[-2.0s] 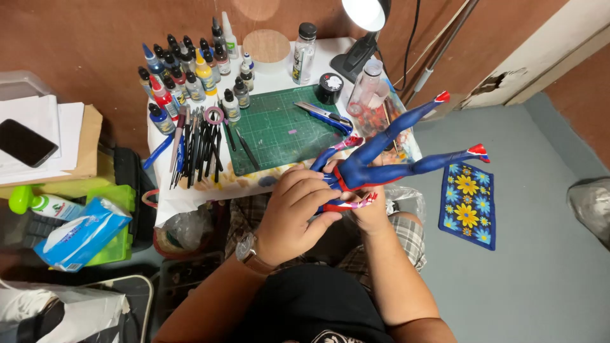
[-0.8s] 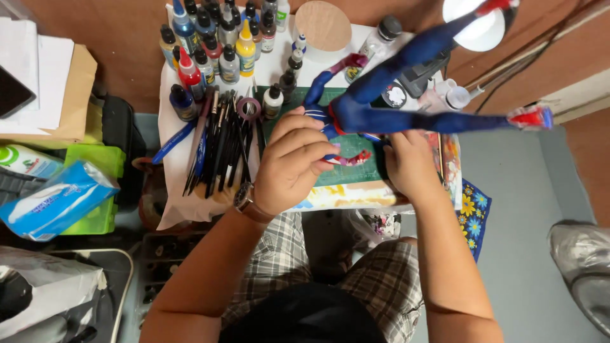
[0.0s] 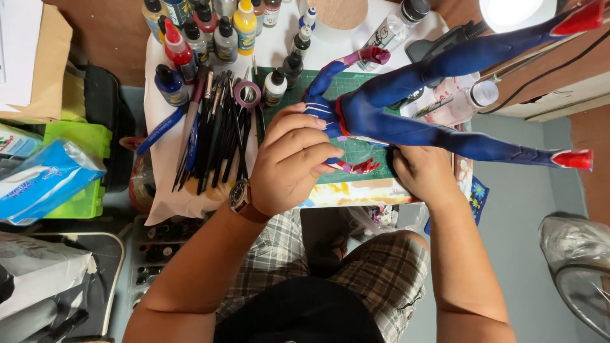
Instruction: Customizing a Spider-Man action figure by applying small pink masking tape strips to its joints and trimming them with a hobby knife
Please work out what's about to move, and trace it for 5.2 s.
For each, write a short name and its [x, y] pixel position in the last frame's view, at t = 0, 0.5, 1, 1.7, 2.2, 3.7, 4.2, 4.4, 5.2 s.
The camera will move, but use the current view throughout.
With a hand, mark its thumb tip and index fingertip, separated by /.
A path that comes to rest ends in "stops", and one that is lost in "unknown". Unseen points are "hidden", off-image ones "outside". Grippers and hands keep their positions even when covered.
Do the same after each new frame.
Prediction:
red and blue Spider-Man figure: [345, 114] [347, 117] [348, 116] [347, 117] [347, 117] [343, 116] [343, 116] [342, 116] [390, 160]
blue utility knife: [386, 145] [386, 146] [388, 146] [388, 145] hidden [405, 152] stops
left hand: [337, 168]/[342, 150] [339, 169]/[344, 150] [339, 169]/[343, 150] [338, 169]/[343, 149] [338, 168]/[344, 149] [336, 165]/[341, 147] [337, 165]/[341, 147] [336, 164]/[341, 147] [383, 208]/[380, 194]
right hand: [398, 151]/[393, 144] [395, 150]/[388, 144] [397, 152]/[393, 145] [397, 151]/[393, 144] [396, 145]/[394, 142] [354, 135]/[353, 136] [352, 136]/[349, 138] [349, 130]/[345, 133] [448, 239]/[443, 240]

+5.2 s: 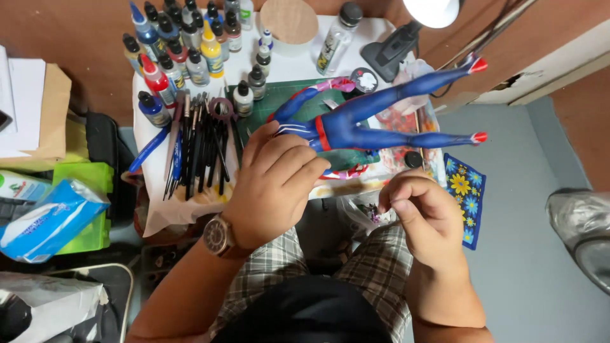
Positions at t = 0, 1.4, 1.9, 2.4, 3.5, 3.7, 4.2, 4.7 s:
red and blue Spider-Man figure: [326, 132] [367, 213] stops
small pink masking tape strip: hidden [390, 250] [380, 246] [375, 246] [372, 248] stops
left hand: [326, 172]/[326, 164] [347, 252]/[354, 254] [340, 249]/[348, 258] [343, 245]/[350, 251] stops
right hand: [397, 197]/[395, 200] [403, 250]/[398, 252] [391, 239]/[389, 247] [387, 240]/[386, 247] [385, 243]/[383, 249] stops

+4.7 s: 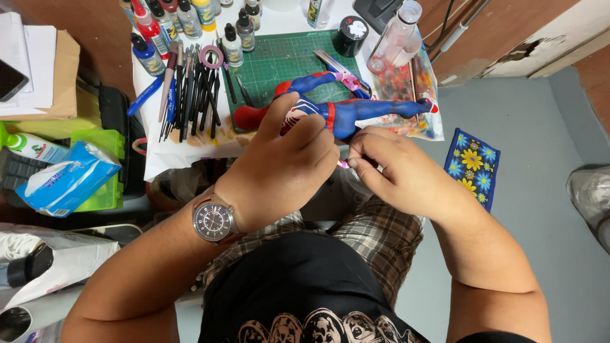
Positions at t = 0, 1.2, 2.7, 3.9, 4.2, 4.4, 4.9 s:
red and blue Spider-Man figure: [333, 119] [347, 113] [342, 107] [246, 87] [255, 90] [256, 98] [257, 99]
left hand: [313, 149]/[317, 159] [329, 153]/[330, 154] [323, 144]/[335, 141] [201, 104]/[216, 96] [207, 102]/[223, 101] [209, 103]/[228, 104] [210, 103]/[230, 107]
right hand: [357, 159]/[357, 164] [385, 167]/[379, 161] [372, 168]/[364, 151] [343, 82]/[345, 67] [350, 88]/[342, 69] [350, 89]/[340, 71] [344, 91]/[336, 73]

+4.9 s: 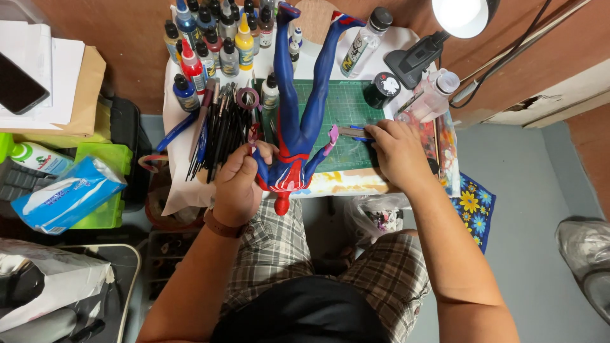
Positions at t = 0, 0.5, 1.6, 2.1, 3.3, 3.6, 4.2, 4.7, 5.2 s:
blue utility knife: [366, 134] [365, 134] [367, 129] [378, 129] [367, 129] [369, 139] [367, 140] [365, 141] [358, 124]
right hand: [373, 145]/[367, 128] [368, 141]/[362, 128] [371, 138]/[368, 122] [340, 140]/[338, 135] [376, 141]/[374, 123] [374, 150]/[368, 134] [375, 150]/[369, 135] [373, 152]/[368, 138] [370, 138]/[366, 123]

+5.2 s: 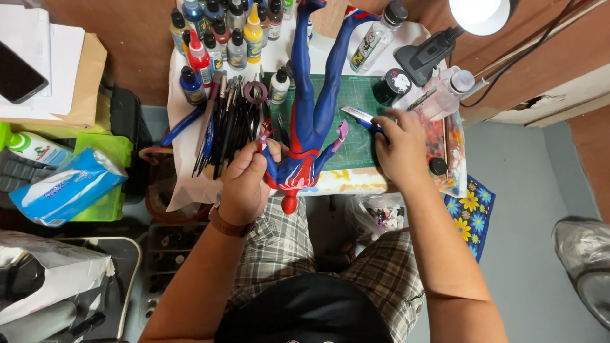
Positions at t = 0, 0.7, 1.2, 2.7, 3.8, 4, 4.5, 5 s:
blue utility knife: [374, 124] [362, 122] [362, 122] [378, 137] [380, 126] stops
right hand: [379, 136]/[376, 121] [351, 138]/[345, 131] [361, 131]/[358, 119] [381, 146]/[378, 131] [384, 139]/[386, 124] [363, 138]/[358, 132] [351, 133]/[344, 127] [344, 133]/[342, 130]

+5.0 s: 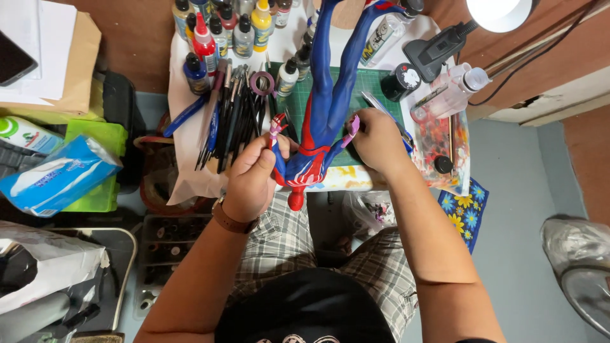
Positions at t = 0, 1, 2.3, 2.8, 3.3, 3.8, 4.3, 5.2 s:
red and blue Spider-Man figure: [314, 147] [405, 193] [414, 198] [397, 208] [406, 212] [412, 211] [398, 185] [410, 193]
left hand: [268, 150]/[286, 157] [373, 219]/[374, 207] [394, 231]/[391, 217] [399, 245]/[396, 232] [410, 250]/[404, 236] [408, 231]/[401, 218] [358, 180]/[368, 173] [371, 184]/[388, 190]
right hand: [351, 127]/[349, 124] [448, 217]/[440, 219] [453, 221]/[453, 221] [450, 230]/[443, 230] [454, 234]/[446, 233] [450, 228]/[444, 227] [469, 249]/[461, 237] [490, 272]/[486, 254]

